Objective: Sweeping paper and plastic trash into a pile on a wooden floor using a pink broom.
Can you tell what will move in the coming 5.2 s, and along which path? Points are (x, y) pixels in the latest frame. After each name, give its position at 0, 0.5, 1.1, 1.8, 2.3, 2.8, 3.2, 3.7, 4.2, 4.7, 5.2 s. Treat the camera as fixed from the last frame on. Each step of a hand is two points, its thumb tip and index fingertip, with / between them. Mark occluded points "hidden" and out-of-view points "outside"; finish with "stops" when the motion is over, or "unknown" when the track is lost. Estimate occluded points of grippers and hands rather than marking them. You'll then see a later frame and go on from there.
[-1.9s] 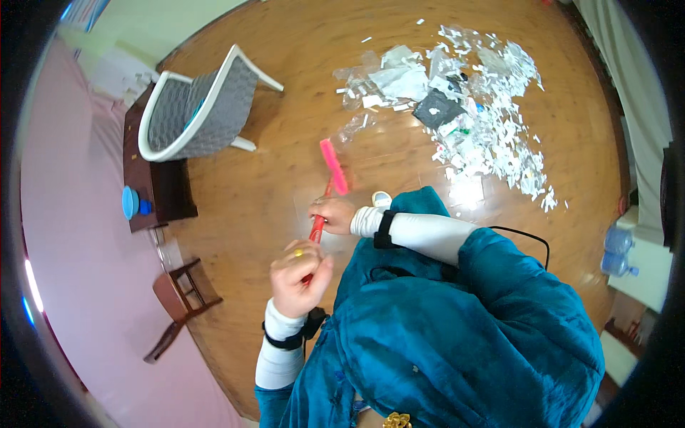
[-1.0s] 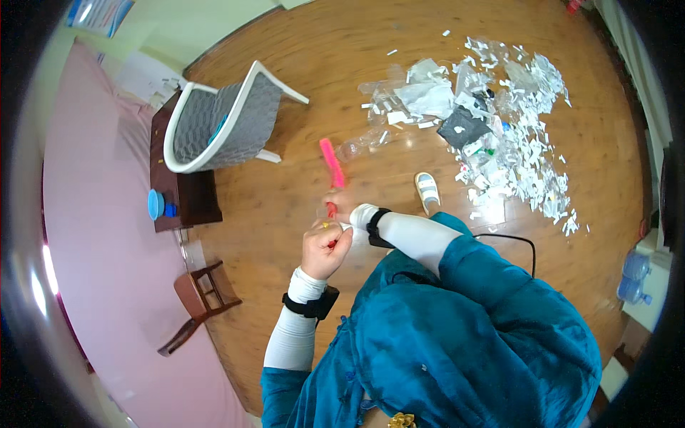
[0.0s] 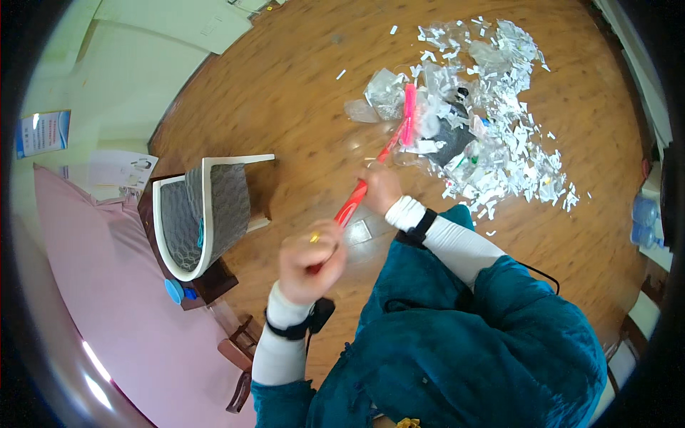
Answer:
pink broom with red handle: (383, 156) (370, 193) (389, 206) (452, 261) (480, 307) (540, 272) (564, 264) (612, 218) (610, 245) (621, 239) (596, 263)
white plastic bag: (426, 113) (459, 85) stops
dark gray plastic bag: (452, 139) (466, 54) stops
left hand: (345, 252)/(324, 270) (350, 263)/(332, 279) (355, 286)/(345, 304) (418, 331)/(415, 346) (458, 396)/(453, 406) (536, 357)/(532, 368) (582, 317)/(578, 331) (621, 297)/(612, 312) (631, 264)/(626, 269) (634, 291)/(628, 300) (601, 322)/(595, 335)
right hand: (356, 189)/(355, 179) (351, 219)/(349, 214) (370, 233)/(367, 227) (421, 272)/(417, 268) (444, 322)/(443, 318) (498, 300)/(497, 295) (526, 287)/(522, 285) (572, 235)/(571, 230) (576, 240)/(575, 237) (585, 250)/(588, 245) (563, 273)/(564, 269)

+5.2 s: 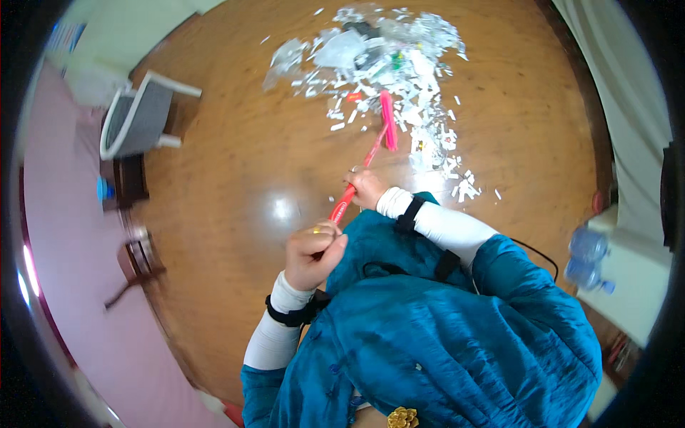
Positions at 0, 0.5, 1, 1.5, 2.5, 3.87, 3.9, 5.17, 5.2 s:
pink broom with red handle: (367, 163) (314, 275) (346, 249) (406, 189) (534, 194) (523, 173) (525, 174) (461, 319) (458, 323)
left hand: (341, 241)/(323, 259) (330, 327)/(325, 345) (333, 326)/(334, 342) (393, 251)/(393, 272) (540, 237)/(524, 249) (560, 224)/(547, 231) (564, 227)/(549, 236) (532, 339)/(514, 353) (524, 342)/(507, 356)
right hand: (347, 194)/(349, 188) (317, 290)/(317, 287) (332, 273)/(327, 265) (371, 213)/(368, 202) (483, 211)/(485, 206) (487, 182)/(489, 183) (489, 182)/(491, 183) (451, 317)/(447, 312) (450, 320)/(445, 317)

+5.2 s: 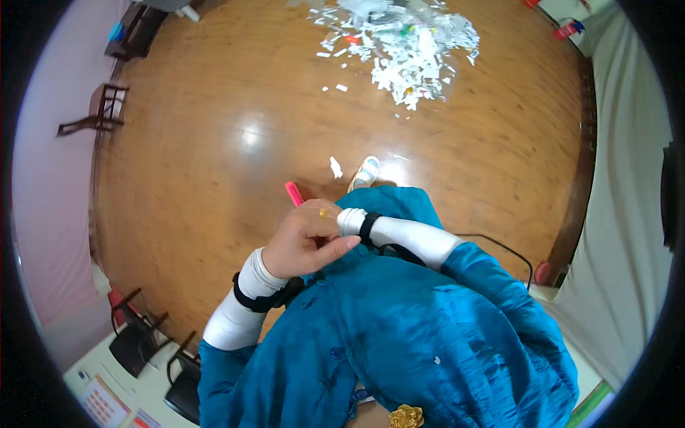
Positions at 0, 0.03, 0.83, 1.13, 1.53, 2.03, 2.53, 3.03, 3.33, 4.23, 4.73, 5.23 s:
pink broom with red handle: (296, 197) (293, 207) (349, 182) (408, 130) (438, 99) (493, 123) (495, 90) (465, 71) (432, 21) outside (443, 3) (480, 16)
left hand: (361, 251)/(323, 254) (348, 253)/(314, 261) (322, 208)/(313, 238) (400, 149)/(387, 180) (452, 106)/(441, 120) (495, 108)/(481, 107) (513, 88)/(503, 94) (464, 34)/(448, 41) (456, 8)/(435, 3) outside outside (507, 5)/(503, 5)
right hand: (305, 226)/(303, 219) (303, 232)/(301, 227) (322, 201)/(321, 197) (358, 154)/(360, 149) (390, 116)/(390, 117) (445, 135)/(445, 130) (448, 108)/(451, 106) (413, 98)/(412, 96) (402, 71)/(399, 66) (397, 43)/(394, 40) (409, 31)/(406, 28) (444, 43)/(444, 41)

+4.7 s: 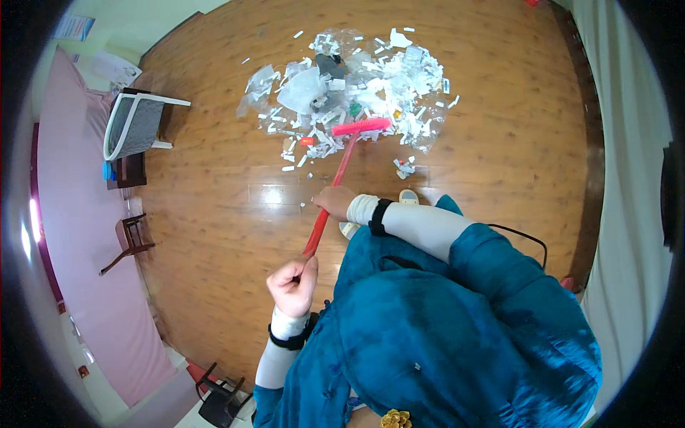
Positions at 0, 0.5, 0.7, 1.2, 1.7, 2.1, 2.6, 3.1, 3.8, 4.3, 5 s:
pink broom with red handle: (337, 181) (390, 178) (393, 156) (444, 179) (379, 122) (276, 227) (228, 301) (234, 291) (262, 279) (255, 262) (261, 247)
left hand: (309, 261)/(309, 279) (391, 239)/(379, 252) (414, 251)/(400, 260) (407, 176)/(406, 184) (392, 223)/(401, 220) (277, 253)/(274, 240) (214, 298)/(208, 282) (240, 284)/(235, 270) (294, 251)/(288, 250) (293, 235)/(287, 236) (301, 224)/(294, 223)
right hand: (323, 211)/(319, 207) (364, 211)/(364, 205) (367, 185)/(367, 182) (402, 180)/(402, 181) (367, 149)/(370, 146) (293, 224)/(285, 215) (205, 304)/(189, 284) (213, 297)/(210, 287) (249, 270)/(251, 262) (240, 274)/(239, 264) (245, 262)/(244, 255)

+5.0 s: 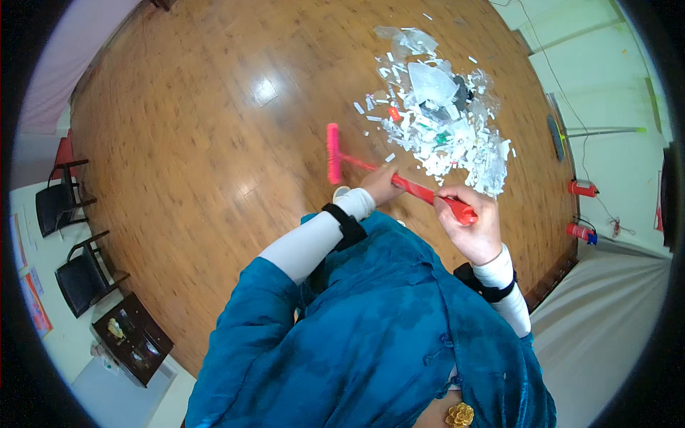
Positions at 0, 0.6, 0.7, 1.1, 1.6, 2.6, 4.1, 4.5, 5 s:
pink broom with red handle: (381, 172) (416, 172) (416, 175) (448, 165) (464, 149) (498, 169) (480, 132) (439, 99) (464, 81)
left hand: (402, 188)/(395, 178) (422, 188)/(418, 176) (421, 193)/(419, 181) (454, 180)/(443, 176) (468, 166)/(461, 159) (484, 191)/(483, 183) (468, 150)/(460, 145) (439, 124)/(435, 121) (471, 117)/(461, 110)
right hand: (440, 201)/(441, 194) (453, 205)/(455, 197) (458, 208)/(459, 202) (498, 183)/(497, 179) (517, 160)/(515, 158) (542, 191)/(542, 185) (526, 171)/(527, 163) (489, 117)/(483, 109) (519, 100)/(515, 93)

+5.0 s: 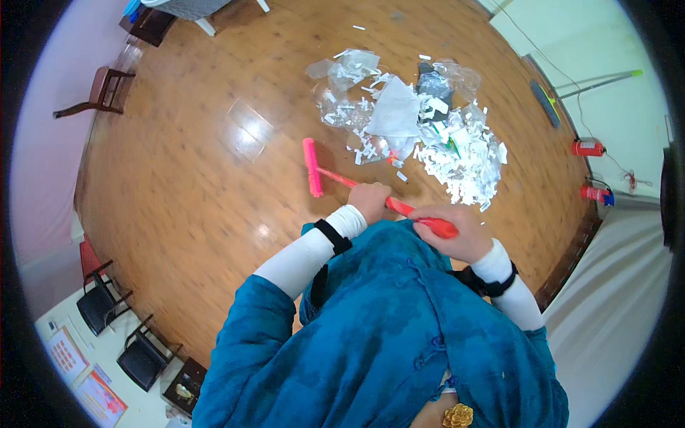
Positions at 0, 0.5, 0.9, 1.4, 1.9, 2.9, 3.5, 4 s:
pink broom with red handle: (364, 190) (430, 185) (438, 169) (536, 179) (495, 198) (534, 191) (401, 128) (425, 83)
white plastic bag: (394, 109) (394, 109) (394, 109) (484, 97) (495, 94) stops
dark gray plastic bag: (433, 86) (433, 86) (433, 86) (521, 77) (451, 63) stops
left hand: (396, 205)/(384, 200) (436, 200)/(433, 193) (445, 184)/(440, 179) (533, 198)/(523, 194) (493, 210)/(485, 208) (527, 203)/(519, 201) (410, 147)/(403, 142) (434, 112)/(429, 108)
right hand: (420, 229)/(415, 216) (465, 230)/(465, 218) (485, 201)/(482, 191) (566, 228)/(569, 221) (535, 230)/(536, 223) (554, 236)/(556, 230) (463, 154)/(456, 141) (465, 96)/(466, 83)

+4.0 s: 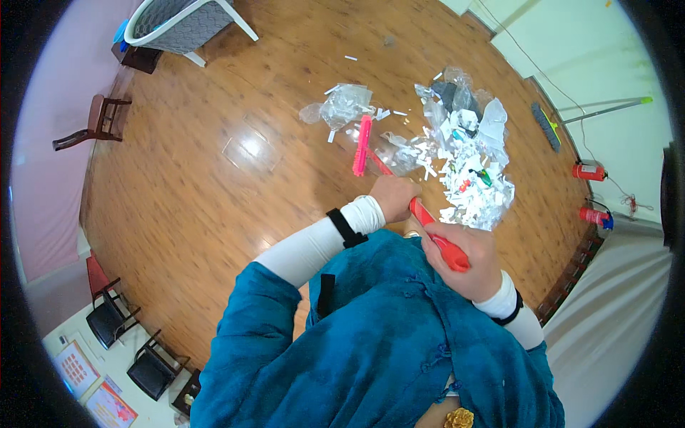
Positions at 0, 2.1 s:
pink broom with red handle: (400, 190) (497, 225)
left hand: (414, 202)/(410, 196) (485, 235)/(481, 232)
right hand: (427, 245)/(432, 230) (506, 265)/(508, 256)

